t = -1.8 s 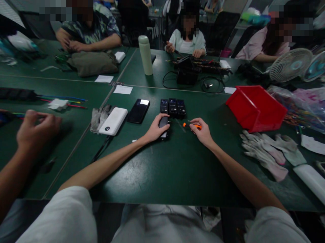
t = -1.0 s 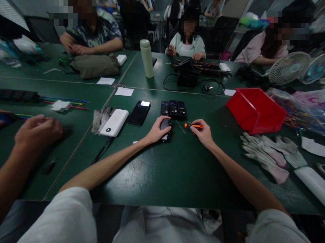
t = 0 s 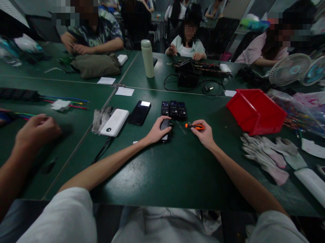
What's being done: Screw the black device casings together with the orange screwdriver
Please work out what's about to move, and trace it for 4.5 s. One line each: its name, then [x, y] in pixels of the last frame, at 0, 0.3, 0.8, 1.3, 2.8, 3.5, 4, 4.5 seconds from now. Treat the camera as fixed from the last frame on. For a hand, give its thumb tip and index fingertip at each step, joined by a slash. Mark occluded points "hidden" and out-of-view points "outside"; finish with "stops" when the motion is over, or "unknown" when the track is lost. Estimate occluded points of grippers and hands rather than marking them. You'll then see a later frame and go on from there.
left hand: [170, 128]/[171, 119] [171, 128]/[171, 118] [171, 128]/[171, 119] [171, 128]/[171, 119] [171, 127]/[172, 119] [171, 131]/[166, 117] [175, 137]/[172, 122] [174, 138]/[170, 120]

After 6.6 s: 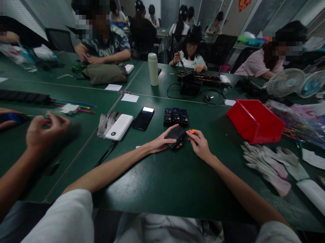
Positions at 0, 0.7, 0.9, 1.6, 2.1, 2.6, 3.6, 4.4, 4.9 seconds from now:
black device casing: [176, 137] [168, 130] [168, 130] [168, 130] [167, 131] [169, 132] [172, 136] [166, 131] [166, 131]
orange and black screwdriver: [192, 132] [192, 134] [190, 136] [190, 136] [188, 136] [188, 136] [188, 136] [189, 138] [188, 139]
left hand: [176, 141]/[178, 125] [174, 135]/[168, 119] [174, 135]/[168, 119] [174, 135]/[169, 120] [174, 134]/[169, 123] [175, 136]/[171, 123] [177, 140]/[175, 127] [173, 134]/[167, 122] [174, 136]/[167, 122]
right hand: [192, 140]/[186, 132] [192, 136]/[190, 132] [191, 137]/[188, 135] [190, 137]/[188, 134] [188, 139]/[186, 135] [188, 138]/[186, 137] [188, 139]/[185, 137] [188, 138]/[187, 140] [187, 140]/[186, 141]

